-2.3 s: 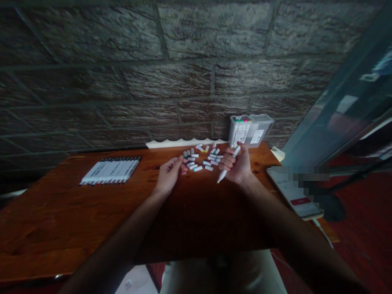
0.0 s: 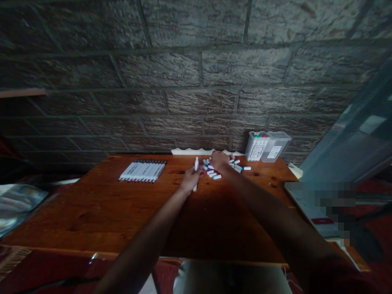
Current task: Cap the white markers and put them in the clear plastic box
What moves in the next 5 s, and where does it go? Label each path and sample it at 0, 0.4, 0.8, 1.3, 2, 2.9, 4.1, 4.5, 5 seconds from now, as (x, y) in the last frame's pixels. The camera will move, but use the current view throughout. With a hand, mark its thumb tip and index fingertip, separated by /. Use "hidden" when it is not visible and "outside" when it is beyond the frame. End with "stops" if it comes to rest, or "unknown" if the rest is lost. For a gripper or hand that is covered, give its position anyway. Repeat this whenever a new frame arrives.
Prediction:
white marker with yellow tip: (196, 173) (193, 170) (182, 167) (203, 178) (213, 186) (221, 180) (225, 183) (221, 177) (222, 175)
white cap with yellow end: hidden hidden (201, 164) (236, 163) (237, 162) (232, 177) (235, 178) (229, 174) (231, 172)
left hand: (205, 166)/(204, 169) (198, 164)/(199, 164) (186, 158)/(185, 159) (209, 165)/(213, 171) (223, 178)/(224, 180) (223, 184)/(226, 178) (228, 187)/(229, 184) (222, 181)/(222, 178) (221, 181)/(221, 177)
right hand: (211, 159)/(212, 158) (212, 156)/(211, 157) (201, 166)/(200, 165) (233, 163)/(234, 162) (238, 166)/(236, 159) (242, 160)/(233, 169) (244, 160)/(241, 169) (233, 171)/(230, 170) (236, 175)/(231, 168)

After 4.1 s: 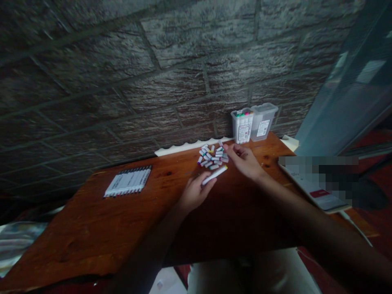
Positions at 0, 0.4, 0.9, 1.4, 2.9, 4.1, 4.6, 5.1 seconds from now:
white marker with yellow tip: (212, 176) (206, 172) (207, 170) (206, 171) (182, 175) (178, 178) (196, 180) (203, 189)
white cap with yellow end: (222, 169) (215, 166) (216, 163) (215, 166) (169, 167) (162, 169) (195, 161) (211, 174)
left hand: (215, 181)/(217, 177) (208, 176)/(209, 172) (207, 176)/(208, 171) (207, 176)/(207, 171) (158, 158)/(178, 177) (149, 163)/(169, 182) (196, 166)/(205, 170) (209, 180)/(217, 181)
right hand: (225, 148)/(225, 158) (216, 163)/(214, 162) (219, 167)/(214, 160) (217, 165)/(214, 164) (216, 161)/(219, 170) (215, 163)/(219, 171) (217, 161)/(215, 164) (215, 170)/(208, 166)

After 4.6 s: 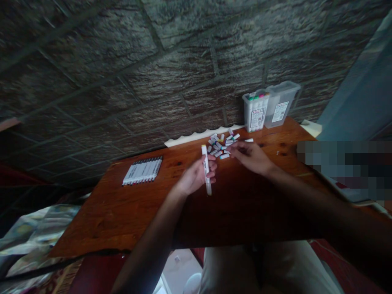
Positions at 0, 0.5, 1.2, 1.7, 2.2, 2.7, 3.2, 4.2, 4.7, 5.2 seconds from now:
white marker with yellow tip: (206, 170) (213, 179) (213, 173) (216, 166) (210, 158) (194, 165) (191, 168) (214, 165) stops
white cap with yellow end: (204, 150) (221, 164) (224, 159) (224, 161) (215, 148) (183, 157) (177, 159) (221, 160) (221, 159) (225, 158)
left hand: (206, 155)/(215, 159) (220, 170)/(227, 171) (220, 170)/(226, 170) (222, 169)/(223, 164) (217, 163)/(216, 160) (168, 150)/(191, 170) (165, 153)/(186, 174) (219, 167)/(221, 164) (218, 167)/(219, 160) (219, 168)/(219, 160)
right hand: (227, 150)/(226, 153) (226, 159)/(218, 155) (230, 156)/(224, 152) (225, 157)/(227, 160) (226, 151)/(224, 150) (227, 147)/(228, 157) (227, 149)/(229, 159) (226, 160)/(219, 155) (225, 160)/(222, 156) (227, 154)/(225, 153)

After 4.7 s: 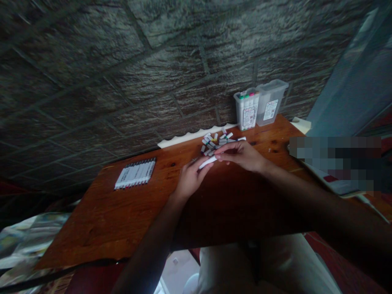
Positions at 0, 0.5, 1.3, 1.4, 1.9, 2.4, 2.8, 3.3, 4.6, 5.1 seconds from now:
white marker with yellow tip: (207, 163) (208, 163) (209, 163) (208, 162) (215, 156) (223, 151) (229, 150) (238, 154) (233, 154) (238, 158)
white cap with yellow end: (214, 158) (217, 157) (215, 159) (214, 158) (227, 143) (227, 130) (229, 132) (243, 141) (228, 138) (239, 142)
left hand: (211, 166)/(212, 159) (212, 167)/(212, 159) (212, 167)/(213, 159) (212, 167)/(213, 159) (213, 168)/(215, 160) (218, 171)/(220, 175) (199, 159)/(207, 170) (203, 161)/(209, 172) (199, 160)/(206, 163) (201, 160)/(205, 168)
right hand: (217, 159)/(214, 155) (219, 153)/(217, 152) (218, 158)/(216, 154) (218, 159)/(215, 155) (221, 152)/(221, 152) (219, 147)/(215, 150) (238, 124)/(227, 147) (244, 127)/(246, 153) (231, 128)/(227, 148) (238, 126)/(240, 150)

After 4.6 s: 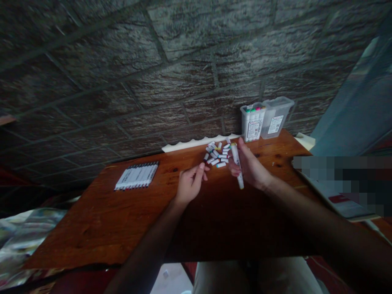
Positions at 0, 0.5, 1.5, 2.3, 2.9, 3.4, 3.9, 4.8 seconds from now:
white marker with yellow tip: (238, 166) (243, 170) (236, 168) (241, 169) (242, 167) (227, 155) (215, 159) (208, 167)
white cap with yellow end: (234, 149) (245, 154) (234, 150) (243, 153) (245, 150) (233, 149) (232, 161) (196, 161)
left hand: (203, 168)/(210, 172) (205, 168)/(209, 177) (207, 169)/(208, 180) (208, 169)/(208, 180) (207, 170)/(208, 178) (218, 178)/(219, 171) (204, 163)/(210, 163) (200, 163)/(202, 162)
right hand: (238, 140)/(232, 159) (244, 139)/(245, 162) (238, 142)/(228, 161) (244, 138)/(244, 164) (246, 136)/(240, 159) (225, 159)/(219, 153) (220, 167)/(215, 158) (217, 175)/(213, 170)

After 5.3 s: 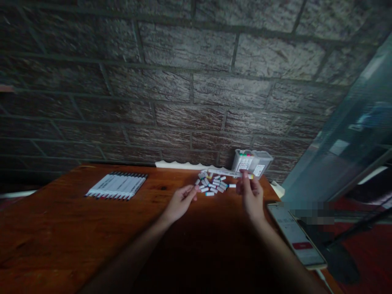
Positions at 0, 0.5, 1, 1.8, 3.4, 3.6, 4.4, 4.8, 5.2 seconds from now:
white marker with yellow tip: (243, 175) (260, 132) (241, 154) (243, 162) (244, 163) hidden hidden hidden hidden
white cap with yellow end: (250, 176) (273, 123) (242, 144) hidden hidden hidden hidden hidden hidden
left hand: (199, 189)/(201, 195) (199, 189)/(199, 196) (199, 189)/(198, 197) (199, 189)/(199, 196) (199, 189)/(199, 195) (199, 189)/(199, 196) (192, 187)/(192, 189) (151, 183)/(145, 181) (148, 185)/(144, 184)
right hand: (244, 175)/(241, 174) (264, 126)/(271, 121) (240, 147)/(241, 145) (244, 150)/(243, 151) (249, 154)/(246, 155) unknown

